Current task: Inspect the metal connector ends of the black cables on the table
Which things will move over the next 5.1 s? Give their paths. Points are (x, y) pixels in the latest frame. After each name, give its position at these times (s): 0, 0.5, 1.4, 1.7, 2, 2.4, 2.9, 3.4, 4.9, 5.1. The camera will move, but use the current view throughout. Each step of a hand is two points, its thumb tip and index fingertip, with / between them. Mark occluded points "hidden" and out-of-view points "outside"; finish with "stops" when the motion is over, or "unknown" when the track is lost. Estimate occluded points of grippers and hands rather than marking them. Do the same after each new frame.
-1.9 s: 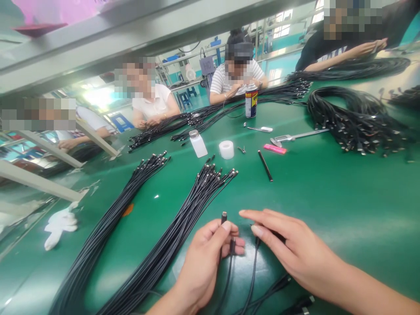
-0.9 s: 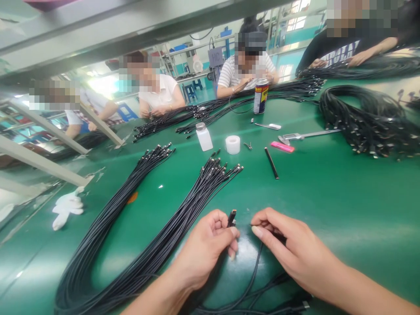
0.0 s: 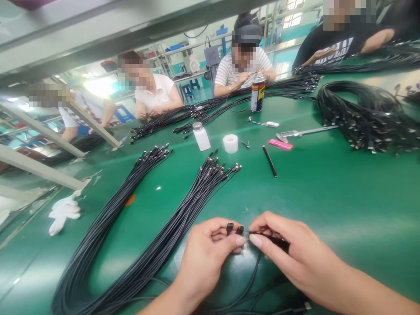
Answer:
right hand: (254, 236)/(251, 243) (253, 237)/(251, 246) (252, 237)/(252, 247) (253, 235)/(253, 246) (255, 231)/(256, 243) (255, 236)/(253, 248) (255, 230)/(253, 243) (253, 234)/(252, 246) (253, 229)/(255, 241) (254, 226)/(252, 232)

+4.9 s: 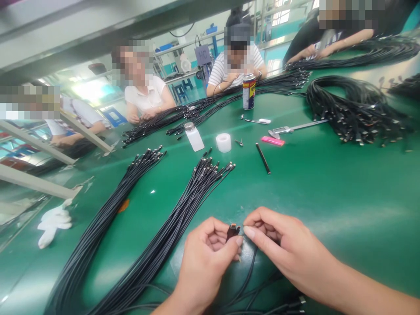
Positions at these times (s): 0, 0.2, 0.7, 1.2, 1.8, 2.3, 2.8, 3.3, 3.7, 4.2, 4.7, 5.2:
black pen-shaped knife: (273, 239) (273, 236) (269, 242) (272, 238) (266, 233) (269, 226) (270, 234) (269, 239) (270, 240) (270, 241) (270, 235) (271, 237)
black cable with metal connector: (231, 231) (231, 229) (231, 230) (231, 229) (237, 238) (221, 217) (222, 220) (226, 227) (227, 228) (227, 229) (224, 226) (225, 224)
black cable with metal connector: (237, 231) (236, 230) (237, 232) (237, 231) (243, 242) (231, 223) (232, 224) (235, 228) stops
left hand: (246, 238)/(235, 239) (244, 235)/(234, 237) (247, 236)/(235, 239) (247, 237)/(235, 237) (253, 252)/(241, 245) (232, 226)/(233, 227) (233, 226)/(232, 228) (235, 229)/(234, 234) stops
right hand: (247, 229)/(249, 240) (248, 225)/(246, 232) (246, 235)/(250, 245) (248, 229)/(246, 234) (249, 230)/(249, 244) (249, 215)/(250, 220) (247, 226)/(240, 231) (245, 232)/(228, 246) (245, 234)/(232, 252) (246, 234)/(233, 252) (249, 227)/(242, 246) (246, 230)/(241, 256)

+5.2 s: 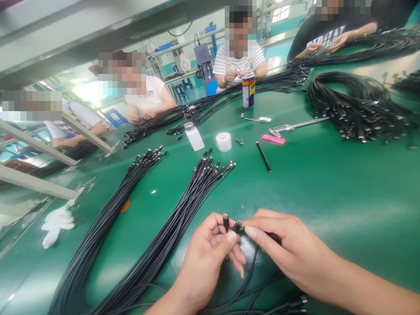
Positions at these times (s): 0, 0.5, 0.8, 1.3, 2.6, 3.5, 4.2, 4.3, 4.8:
black pen-shaped knife: (272, 236) (274, 231) (276, 224) (268, 229) (270, 238) (270, 235) (271, 233) (271, 231) (267, 238)
black cable with metal connector: (226, 223) (226, 223) (226, 222) (228, 219) (237, 228) (233, 224) (230, 223) (230, 222) (232, 229)
black cable with metal connector: (236, 228) (236, 228) (235, 226) (245, 240) stops
left hand: (238, 231)/(235, 233) (238, 230)/(235, 231) (237, 229)/(235, 229) (233, 223)/(237, 221) (239, 230)/(245, 235) (236, 227)/(240, 243) (230, 219)/(237, 232) (233, 222)/(235, 230) (239, 230)/(234, 233)
right hand: (247, 229)/(241, 256) (250, 224)/(246, 244) (257, 215)/(245, 216) (255, 218)/(254, 230) (247, 232)/(251, 243) (248, 227)/(253, 240) (249, 227)/(240, 232) (248, 228)/(239, 228) (245, 234)/(241, 251)

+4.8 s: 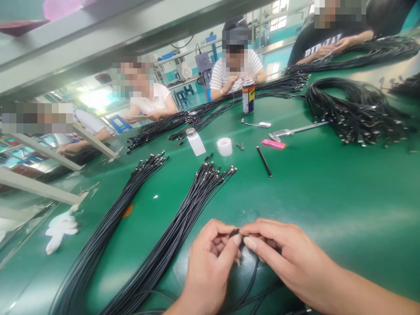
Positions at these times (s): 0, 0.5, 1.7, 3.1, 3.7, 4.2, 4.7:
black pen-shaped knife: (269, 243) (270, 244) (270, 239) (282, 200) (261, 197) (256, 192) (275, 194)
black cable with metal connector: (234, 234) (236, 235) (233, 234) (230, 223) hidden hidden hidden
small bunch of black cables: hidden hidden hidden hidden hidden (186, 206) (176, 207)
left hand: (241, 235)/(236, 238) (239, 237)/(241, 240) (240, 235)/(239, 237) (231, 232)/(228, 223) (200, 216)/(191, 202) (187, 208)/(187, 209) (188, 208)/(189, 201)
right hand: (247, 239)/(243, 256) (246, 239)/(241, 252) (249, 235)/(244, 245) (265, 198)/(258, 193) (252, 202)/(250, 200) (247, 198)/(251, 205) (257, 190)/(247, 191)

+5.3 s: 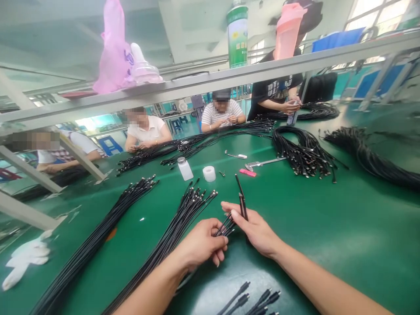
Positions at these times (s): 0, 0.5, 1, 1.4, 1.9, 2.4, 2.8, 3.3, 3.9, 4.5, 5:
black pen-shaped knife: (243, 208) (248, 212) (239, 215) (239, 216) (239, 216) (238, 216) (235, 221) (238, 221) (231, 236) (232, 228) (230, 236)
small bunch of black cables: (223, 232) (224, 244) (220, 240) (223, 241) (225, 240) (227, 238) (230, 228) (227, 238) (226, 257) (224, 248) (221, 251)
left hand: (230, 241)/(226, 238) (236, 253)/(232, 244) (229, 250)/(227, 242) (223, 237)/(224, 236) (231, 257)/(224, 236) (222, 242)/(224, 249) (227, 210)/(228, 211) (228, 216)/(223, 219) (244, 271)/(241, 273) (236, 266)/(236, 261) (238, 254)/(236, 257)
right hand: (233, 210)/(224, 204) (237, 207)/(227, 205) (220, 228)/(222, 218) (223, 224)/(228, 229) (223, 223)/(230, 229) (223, 222)/(229, 229) (221, 228)/(227, 233) (222, 228)/(223, 232) (218, 244)/(215, 233) (215, 248)/(223, 241) (219, 243)/(213, 228)

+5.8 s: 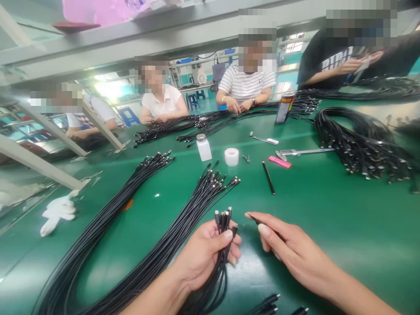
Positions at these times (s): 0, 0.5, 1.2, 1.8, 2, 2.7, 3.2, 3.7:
black pen-shaped knife: (266, 227) (273, 247) (278, 251) (279, 253) (279, 253) (278, 254) (276, 251) (277, 250)
left hand: (236, 232)/(235, 230) (237, 234)/(235, 234) (245, 240)/(241, 242) stops
right hand: (260, 228)/(246, 218) (255, 241)/(239, 240) (255, 244)/(236, 249) (255, 245)/(235, 247) (255, 247)/(236, 252) (255, 246)/(237, 252) (256, 242)/(241, 251) (254, 244)/(236, 252)

